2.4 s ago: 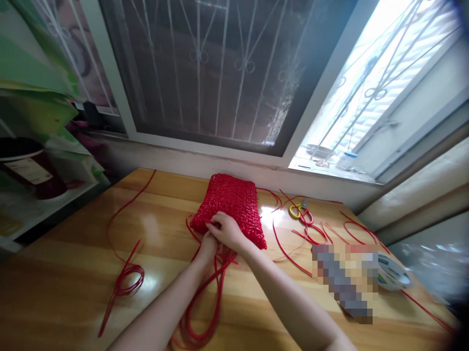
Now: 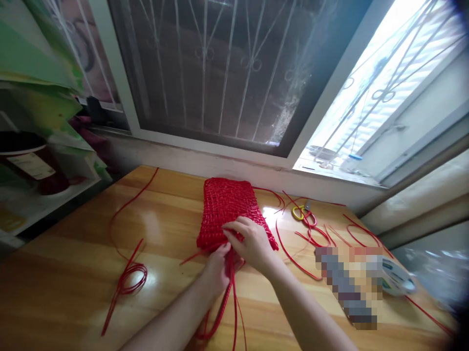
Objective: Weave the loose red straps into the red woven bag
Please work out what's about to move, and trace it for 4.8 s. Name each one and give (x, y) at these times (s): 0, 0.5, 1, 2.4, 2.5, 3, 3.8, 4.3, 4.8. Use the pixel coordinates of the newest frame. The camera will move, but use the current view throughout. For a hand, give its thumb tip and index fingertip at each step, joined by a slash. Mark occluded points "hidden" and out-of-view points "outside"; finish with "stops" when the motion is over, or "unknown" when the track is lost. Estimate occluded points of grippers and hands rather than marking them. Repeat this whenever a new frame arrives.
red woven bag: (232, 210) (232, 209) (233, 209) (233, 217) (234, 217) (236, 219) (236, 221) (234, 212) (237, 205)
bunch of loose red straps: (230, 283) (230, 282) (234, 285) (226, 291) (226, 292) (231, 297) (234, 301) (230, 291) (225, 274)
left hand: (233, 243)/(235, 240) (233, 247)/(230, 246) (236, 246)/(240, 249) (235, 250)/(235, 256) (235, 251)/(234, 257) (235, 254)/(235, 257) (239, 259)/(241, 256) (232, 243)/(234, 251) unknown
right hand: (229, 230)/(225, 228) (222, 236)/(221, 240) (222, 255)/(219, 256) (251, 243)/(252, 253) (251, 244)/(253, 256) (251, 250)/(256, 261) (232, 260)/(236, 267) (246, 258)/(238, 253) (217, 230)/(218, 231)

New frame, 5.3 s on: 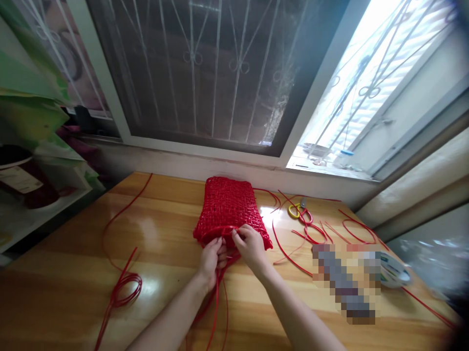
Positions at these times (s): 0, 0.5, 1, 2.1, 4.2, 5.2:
red woven bag: (231, 209) (231, 211) (231, 213) (230, 212) (231, 213) (233, 218)
bunch of loose red straps: (219, 281) (221, 280) (224, 287) (228, 291) (226, 292) (228, 297)
right hand: (234, 231)/(235, 243) (233, 245)/(232, 257) (223, 246)/(223, 254) (219, 238)/(222, 243) (219, 247)/(220, 248) (238, 253)/(239, 266)

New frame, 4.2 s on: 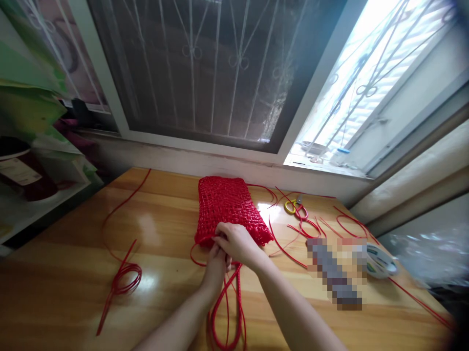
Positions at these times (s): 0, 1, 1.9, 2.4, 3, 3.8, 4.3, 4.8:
bunch of loose red straps: (224, 280) (225, 285) (228, 292) (226, 288) (225, 289) (227, 295) (223, 303) (215, 273)
left hand: (231, 242)/(228, 248) (231, 252)/(231, 247) (231, 246)/(234, 254) (229, 248)/(227, 253) (227, 246)/(228, 251) (231, 248)/(236, 253) unknown
right hand: (217, 239)/(218, 239) (235, 245)/(236, 257) (251, 257)/(232, 247) (216, 242)/(220, 244) (245, 250)/(248, 260) (237, 257)/(243, 270) (209, 250)/(214, 244) (207, 228)/(211, 224)

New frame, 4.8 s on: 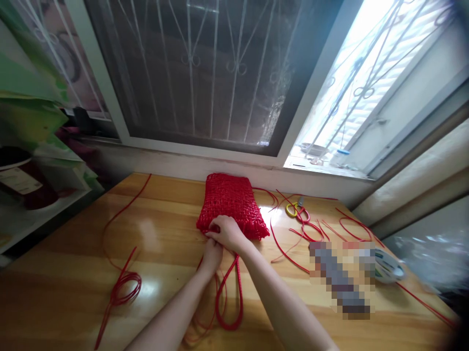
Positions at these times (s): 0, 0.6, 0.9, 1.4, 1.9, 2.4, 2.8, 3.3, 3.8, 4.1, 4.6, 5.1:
bunch of loose red straps: (216, 281) (217, 275) (219, 274) (219, 278) (222, 279) (218, 289) (211, 277) (212, 282) (218, 288) (221, 290) (217, 290) (215, 291)
right hand: (208, 234)/(212, 230) (230, 228)/(230, 230) (233, 236)/(232, 240) (228, 242)/(230, 245) (226, 254)/(234, 277) (209, 239)/(211, 233) (216, 226)/(220, 232) (228, 242)/(230, 253) (223, 243)/(228, 251) (222, 243)/(226, 251) (228, 254)/(222, 230) (213, 240)/(215, 241)

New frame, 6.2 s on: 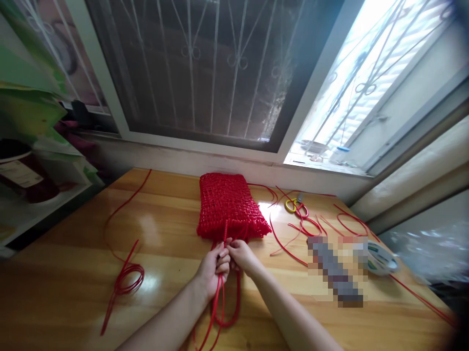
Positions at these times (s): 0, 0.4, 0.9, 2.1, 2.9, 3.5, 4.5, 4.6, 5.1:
red woven bag: (229, 206) (228, 205) (229, 203) (229, 208) (227, 199) (224, 197) (224, 198) stops
bunch of loose red straps: (221, 283) (217, 291) (217, 288) (220, 288) (209, 279) (206, 279) (211, 268) (210, 268) (209, 274)
left hand: (224, 245)/(228, 243) (223, 244)/(227, 247) (225, 244)/(225, 251) (228, 250)/(230, 250) (217, 234)/(221, 236) (212, 236)/(215, 243) (221, 236)/(219, 240) stops
right hand: (224, 248)/(226, 256) (227, 234)/(229, 237) (216, 234)/(218, 239) (228, 247)/(227, 257) (235, 227)/(226, 220) (212, 220)/(214, 218) (214, 226)/(212, 227) (214, 229)/(213, 230) (227, 235)/(226, 239)

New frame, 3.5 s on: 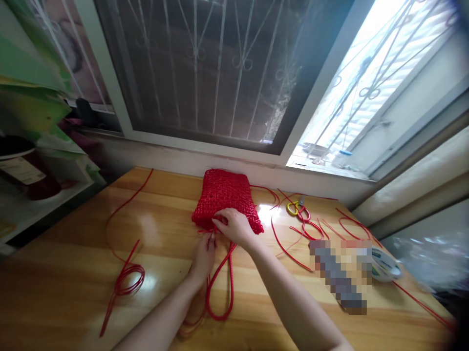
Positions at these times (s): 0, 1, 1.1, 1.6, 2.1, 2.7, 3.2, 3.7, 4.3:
bunch of loose red straps: (207, 281) (212, 269) (212, 269) (210, 276) (208, 277) (212, 284) (215, 273) (221, 269) (201, 274)
left hand: (214, 237)/(216, 245) (222, 237)/(221, 241) (222, 238)/(221, 242) (219, 236)/(221, 241) (221, 242)/(223, 238) (221, 240)/(225, 243) (222, 241)/(224, 246) (224, 247)/(226, 242) (223, 245)/(225, 249)
right hand: (214, 221)/(216, 219) (216, 228)/(214, 228) (216, 230)/(215, 231) (228, 236)/(227, 240) (227, 241)/(225, 247) (227, 234)/(226, 238) (210, 236)/(211, 239) stops

